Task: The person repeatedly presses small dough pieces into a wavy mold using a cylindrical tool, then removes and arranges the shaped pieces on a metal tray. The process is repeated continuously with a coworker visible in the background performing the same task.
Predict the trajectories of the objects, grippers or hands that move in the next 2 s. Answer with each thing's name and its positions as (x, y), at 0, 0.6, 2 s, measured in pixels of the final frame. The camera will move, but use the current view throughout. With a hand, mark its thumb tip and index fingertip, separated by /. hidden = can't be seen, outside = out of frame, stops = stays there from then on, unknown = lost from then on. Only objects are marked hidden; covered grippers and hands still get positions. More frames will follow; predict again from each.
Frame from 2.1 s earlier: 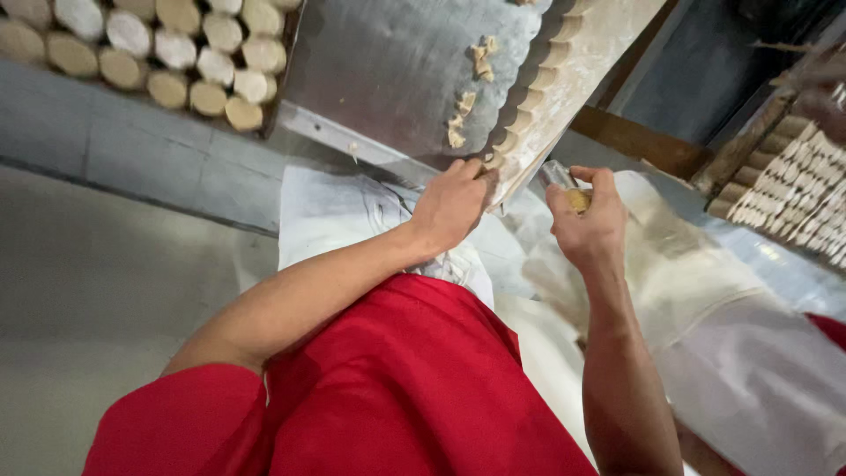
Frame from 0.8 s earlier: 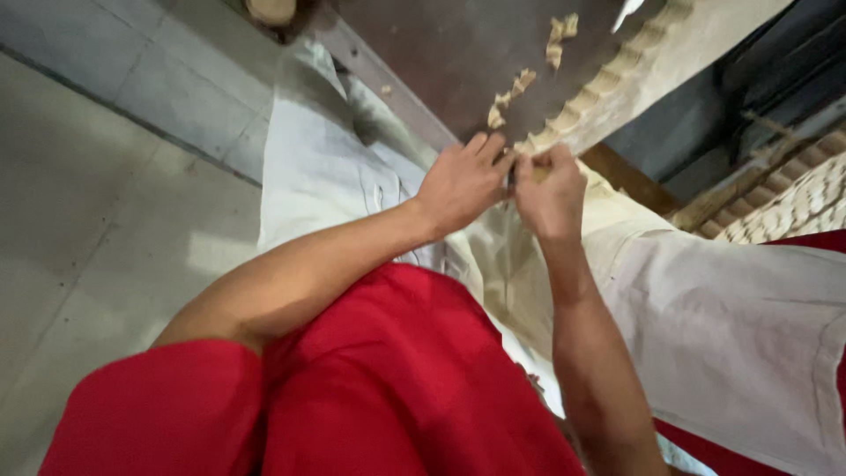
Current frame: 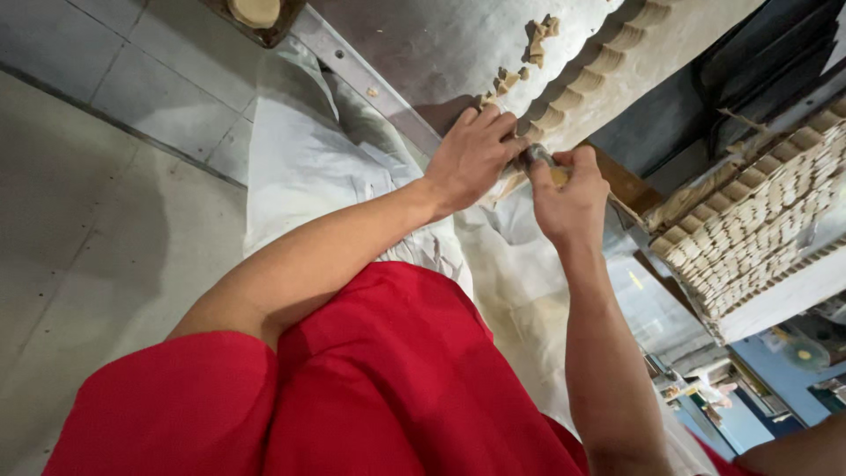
left hand: (505, 158)/(526, 145) (508, 158)/(506, 146) (503, 113)/(522, 96)
right hand: (540, 162)/(560, 160) (540, 140)/(552, 144) (536, 165)/(546, 148)

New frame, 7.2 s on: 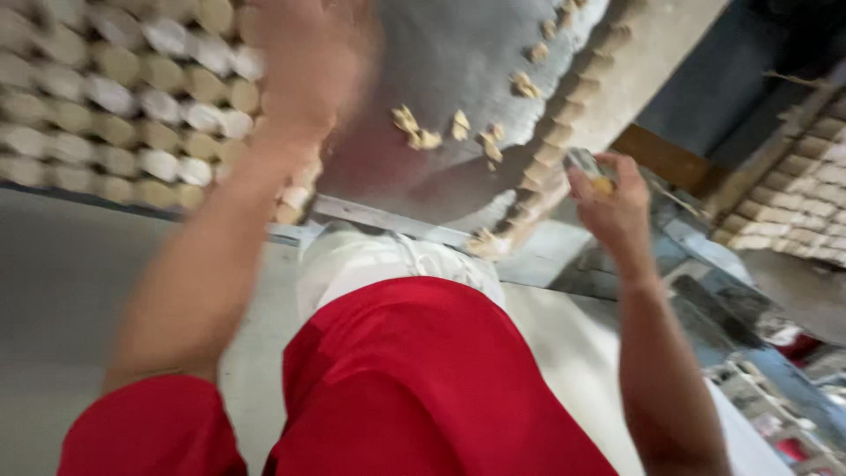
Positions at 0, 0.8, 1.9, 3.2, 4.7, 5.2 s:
metal tube dough cutter with wooden handle: (590, 173) (574, 151) (571, 140) (524, 222) (679, 168) (664, 194)
right hand: (584, 165)/(603, 153) (567, 144)/(584, 140) (557, 136)/(573, 133) (519, 226)/(531, 204) (728, 190)/(682, 191) (650, 197)/(689, 199)

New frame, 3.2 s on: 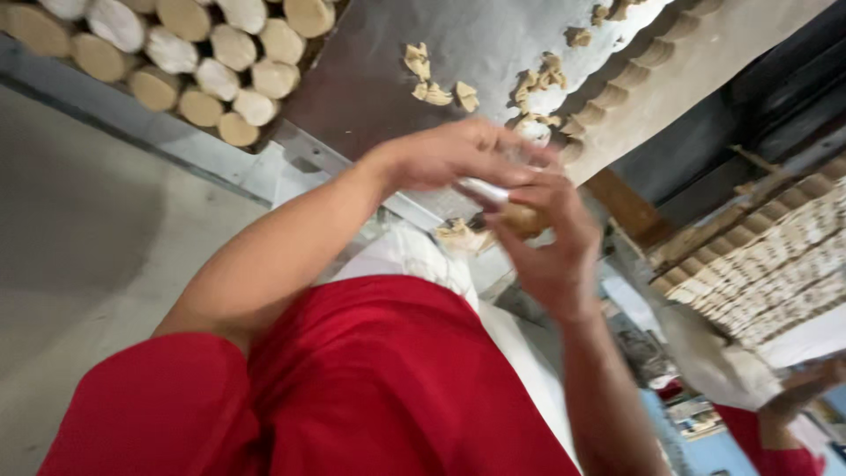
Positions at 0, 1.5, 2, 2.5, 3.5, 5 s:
metal tube dough cutter with wooden handle: (505, 208) (679, 204) (645, 227) (663, 181) (664, 155) (690, 109)
left hand: (513, 168)/(540, 149) outside unknown
right hand: (497, 210)/(521, 190) (718, 243)/(671, 229) (630, 226)/(665, 240) (659, 181)/(674, 183) (651, 153)/(677, 151) (692, 85)/(700, 99)

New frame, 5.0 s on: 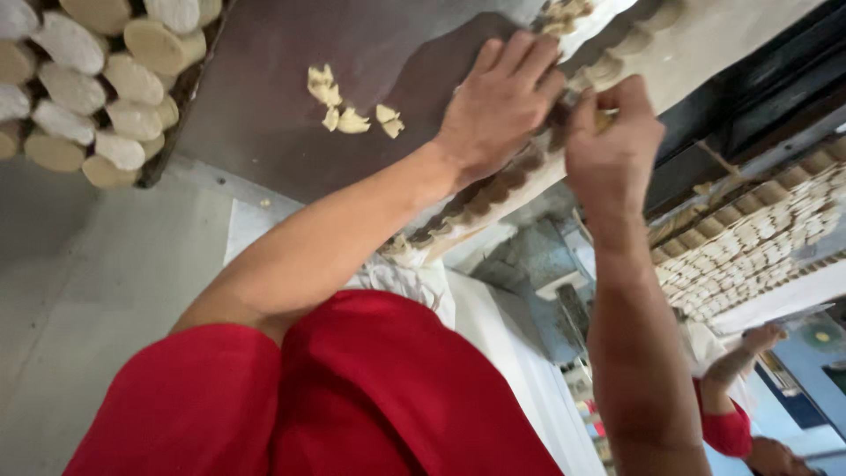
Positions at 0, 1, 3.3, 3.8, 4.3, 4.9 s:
metal tube dough cutter with wooden handle: (588, 116) (666, 292) (566, 222) (653, 142) (643, 127) (681, 116)
left hand: (544, 100)/(555, 73) (567, 146)/(597, 188) unknown
right hand: (586, 94)/(597, 106) (675, 369)/(705, 293) (552, 219)/(590, 228) (659, 142)/(670, 151) (634, 107)/(648, 115) (681, 108)/(695, 110)

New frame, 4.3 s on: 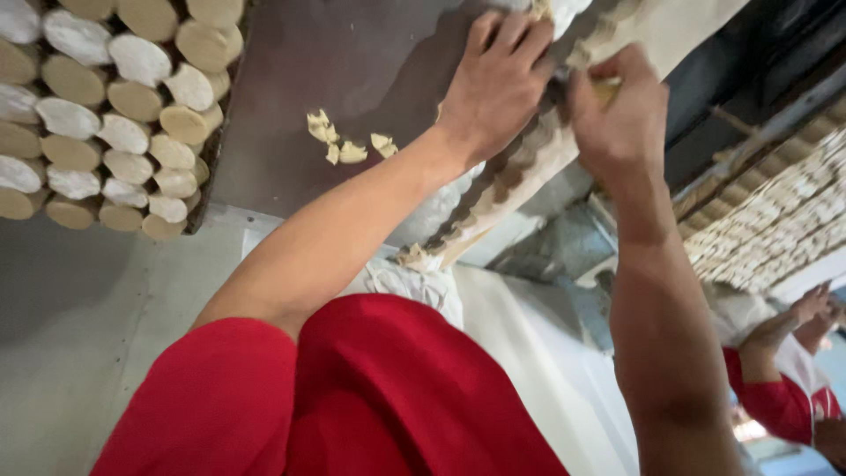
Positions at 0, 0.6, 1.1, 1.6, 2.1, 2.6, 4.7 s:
metal tube dough cutter with wooden handle: (590, 90) (622, 70) (599, 78) (626, 49) (568, 117) (578, 209) (684, 74)
left hand: (537, 79)/(545, 58) (567, 64)/(586, 48) (562, 50)/(572, 40) (582, 37)/(602, 11) (547, 42)/outside (521, 125)/(564, 149) outside
right hand: (574, 72)/(593, 76) (619, 62)/(637, 61) (596, 75)/(617, 57) (629, 36)/(651, 39) (536, 114)/(547, 105) (601, 245)/(690, 209) (676, 74)/(703, 70)

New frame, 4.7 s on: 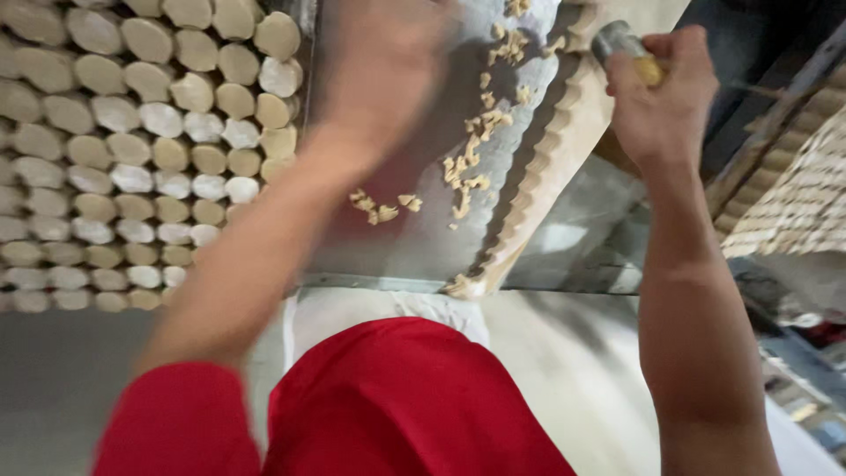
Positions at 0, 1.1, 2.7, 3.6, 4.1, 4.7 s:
metal tube dough cutter with wooden handle: (629, 56) (641, 16) (628, 12) (384, 418) (376, 339) (372, 368)
stack of round dough discs: hidden hidden hidden (355, 266) (12, 63) hidden
left hand: (462, 37)/(483, 8) (564, 32)/outside outside (364, 228)/(416, 225) outside outside
right hand: (621, 58)/(647, 47) (624, 14)/(647, 9) (622, 25)/(621, 9) (409, 439)/(451, 393) (410, 364)/(445, 327) (392, 376)/(402, 360)

